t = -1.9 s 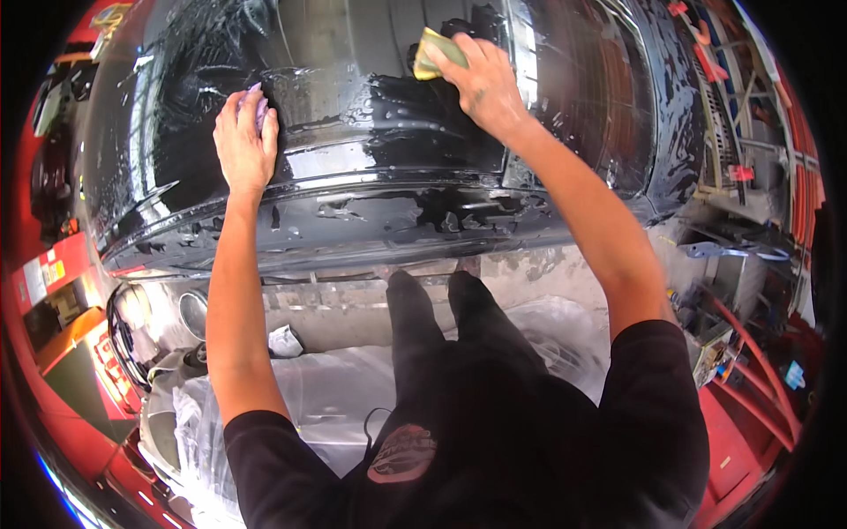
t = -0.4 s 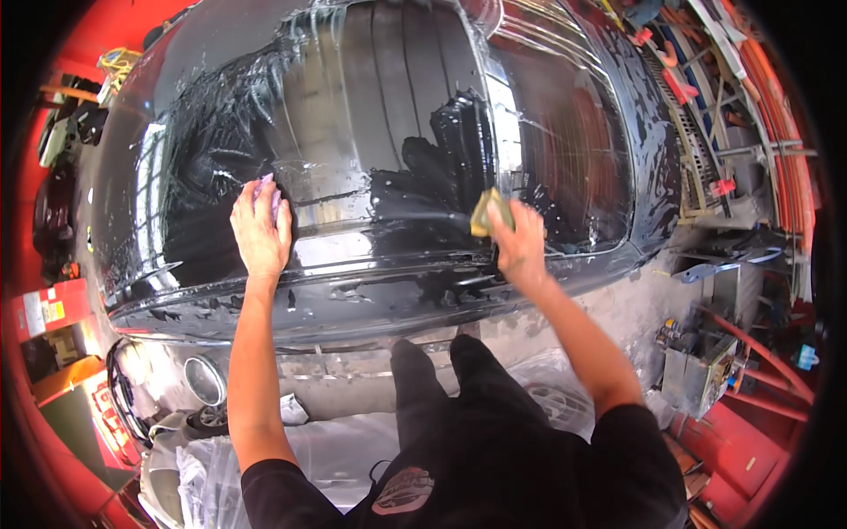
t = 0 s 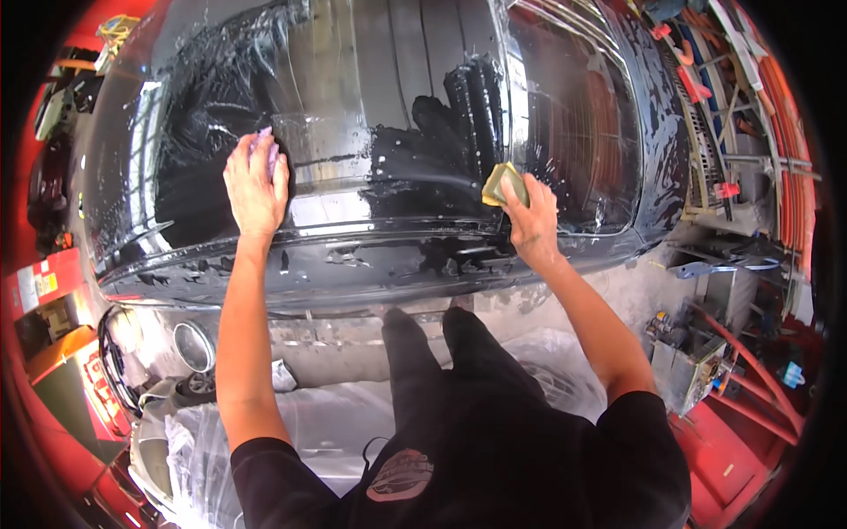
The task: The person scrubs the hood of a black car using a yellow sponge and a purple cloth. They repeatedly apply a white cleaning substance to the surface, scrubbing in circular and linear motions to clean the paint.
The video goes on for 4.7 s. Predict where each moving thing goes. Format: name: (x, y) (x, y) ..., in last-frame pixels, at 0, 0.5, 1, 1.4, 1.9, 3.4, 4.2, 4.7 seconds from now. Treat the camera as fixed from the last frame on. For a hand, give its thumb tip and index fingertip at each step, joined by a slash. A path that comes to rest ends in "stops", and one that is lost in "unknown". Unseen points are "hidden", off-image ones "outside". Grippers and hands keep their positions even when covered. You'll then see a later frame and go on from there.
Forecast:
yellow sponge with gray-green pad: (504, 185) (462, 160) (401, 150) (359, 148) (416, 138) (476, 177) (413, 157) (406, 167)
right hand: (509, 206)/(500, 179) (483, 178)/(456, 156) (429, 169)/(388, 148) (386, 160)/(347, 144) (446, 158)/(410, 138) (493, 196)/(464, 171) (446, 171)/(405, 158) (436, 178)/(399, 167)

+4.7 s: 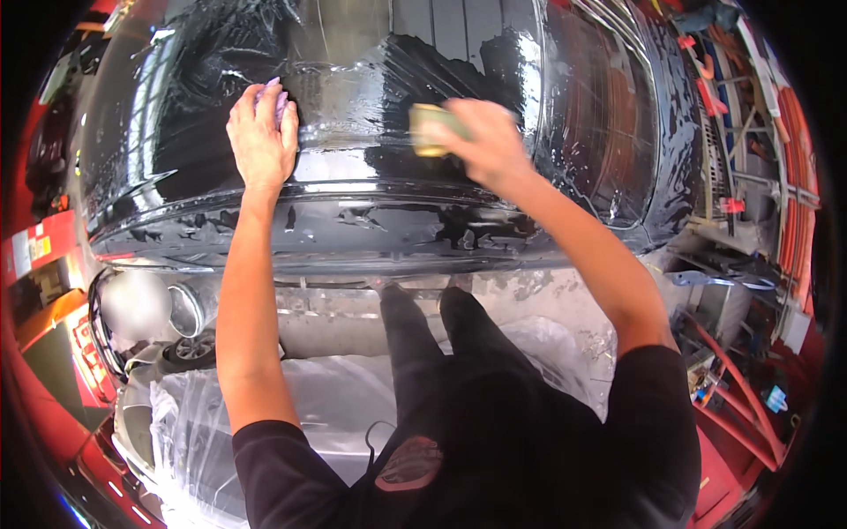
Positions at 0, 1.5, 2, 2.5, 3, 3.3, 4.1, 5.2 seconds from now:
yellow sponge with gray-green pad: (434, 130) (497, 105) (478, 71) (470, 34) outside outside (466, 38) (496, 11)
small purple cloth: (275, 99) (284, 102) (317, 78) outside outside outside outside outside
left hand: (291, 105)/(278, 83) (304, 112)/(291, 88) (340, 81)/(331, 69) outside outside outside outside outside
right hand: (462, 145)/(428, 127) (501, 131)/(503, 96) (479, 104)/(479, 70) (480, 61)/(476, 24) (483, 19)/outside outside (476, 62)/(464, 22) (509, 27)/outside

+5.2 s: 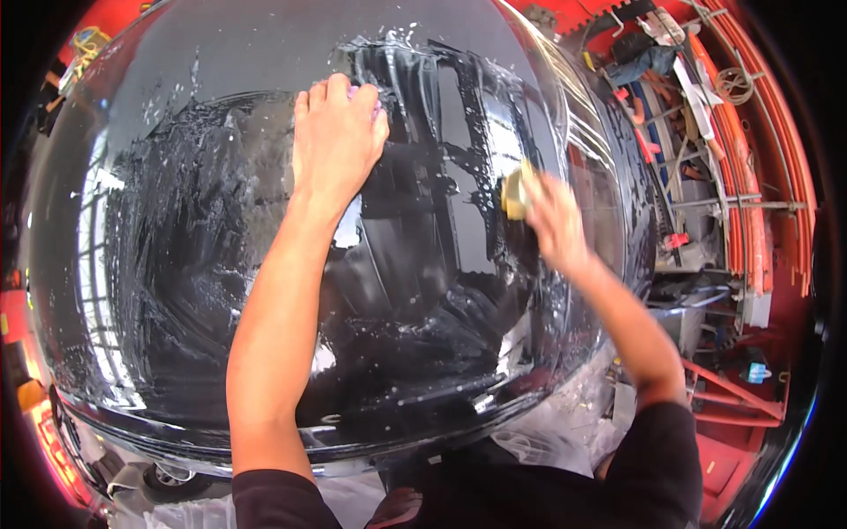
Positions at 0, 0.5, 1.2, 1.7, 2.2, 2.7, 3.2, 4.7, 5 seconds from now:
yellow sponge with gray-green pad: (521, 192) (526, 179) (526, 95) (532, 93) (540, 102) (546, 114) (536, 108) (532, 129) (532, 87)
right hand: (533, 211)/(525, 179) (538, 201)/(533, 169) (529, 113)/(534, 86) (534, 109)/(539, 84) (543, 120)/(551, 98) (546, 126)/(555, 103) (539, 126)/(543, 102) (535, 151)/(538, 123) (536, 105)/(535, 77)

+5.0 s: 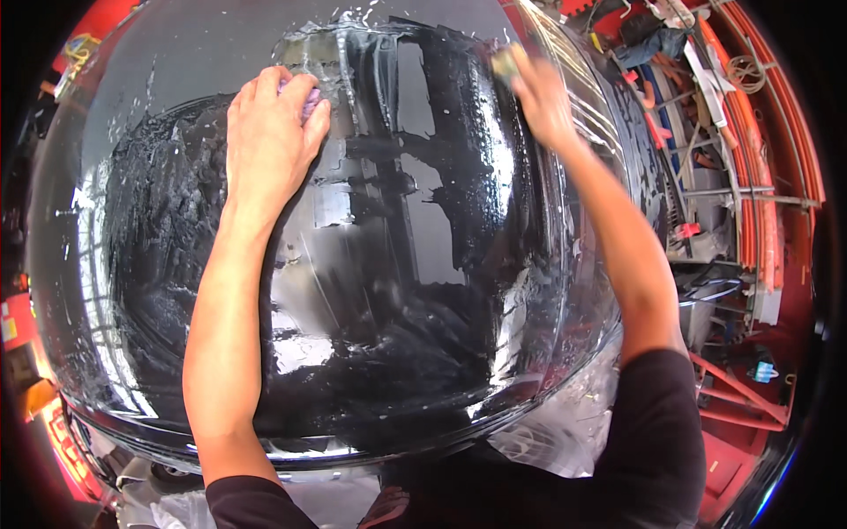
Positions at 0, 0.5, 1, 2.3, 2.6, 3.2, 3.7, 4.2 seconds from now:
yellow sponge with gray-green pad: (510, 63) (530, 78) (523, 76) (515, 215) (484, 39) (454, 120) (448, 127) (454, 128)
right hand: (515, 83)/(513, 52) (532, 96)/(535, 70) (527, 93)/(528, 68) (519, 217)/(516, 181) (487, 55)/(490, 29) (468, 149)/(466, 110) (462, 157)/(458, 117) (467, 156)/(463, 118)

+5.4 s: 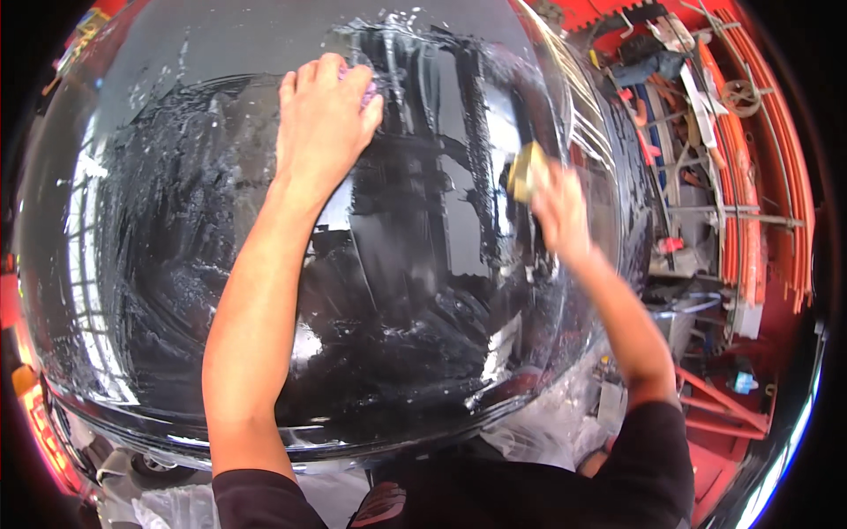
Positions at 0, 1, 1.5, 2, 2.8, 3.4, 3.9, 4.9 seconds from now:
yellow sponge with gray-green pad: (528, 173) (556, 170) (556, 174) (543, 241) (534, 66) (465, 140) (481, 148) (515, 83)
small purple cloth: (361, 86) (360, 88) (354, 91) (361, 89) (392, 82) (360, 87) (362, 86) (372, 86)
left hand: (373, 97)/(362, 74) (372, 104)/(363, 82) (368, 105)/(358, 80) (376, 99)/(365, 73) (393, 97)/(384, 74) (373, 97)/(362, 75) (375, 98)/(366, 76) (388, 97)/(379, 75)
right hand: (536, 199)/(533, 168) (559, 190)/(563, 158) (559, 196)/(567, 160) (542, 267)/(548, 234) (521, 88)/(527, 61) (472, 173)/(471, 132) (488, 179)/(491, 140) (518, 104)/(524, 77)

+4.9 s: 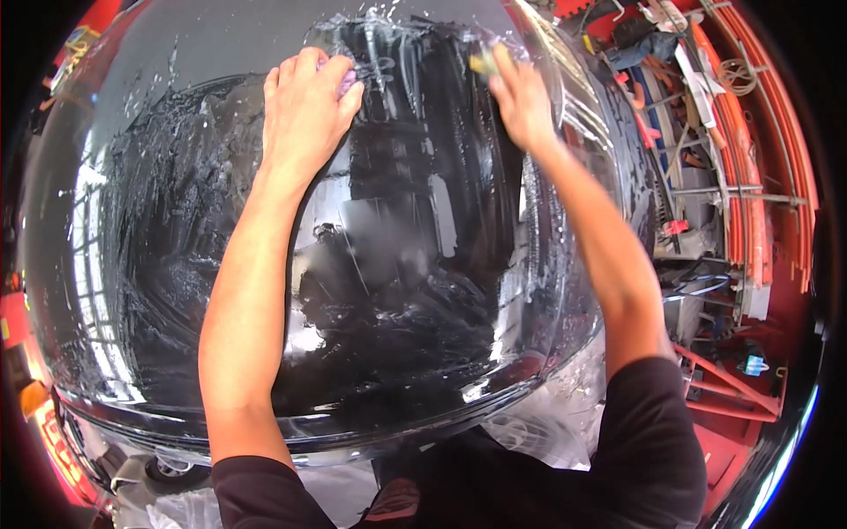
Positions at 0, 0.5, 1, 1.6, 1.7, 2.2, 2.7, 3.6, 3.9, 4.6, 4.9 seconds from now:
yellow sponge with gray-green pad: (490, 62) (522, 72) (537, 65) (541, 135) (536, 227) (545, 330) (538, 342) (539, 345) (540, 338) (436, 315) (390, 317)
small purple cloth: (340, 79) (348, 77) (344, 77) (317, 74) (292, 78) (549, 173) (525, 119) (473, 31) (538, 168) (195, 357) (210, 357)
left hand: (357, 88)/(346, 67) (363, 86)/(353, 64) (362, 79)/(353, 55) (337, 74)/(320, 51) (311, 77)/(294, 55) (551, 189)/(544, 184) (314, 30)/(294, 12) (485, 40)/(481, 28) (532, 191)/(539, 182) (210, 354)/(184, 335) (228, 351)/(198, 333)
right hand: (494, 83)/(498, 55) (525, 90)/(530, 64) (539, 75)/(546, 56) (537, 156)/(547, 128) (532, 250)/(546, 217) (537, 346)/(552, 325) (529, 358)/(546, 335) (529, 361)/(547, 341) (529, 353)/(548, 332) (431, 339)/(454, 302) (400, 332)/(400, 303)

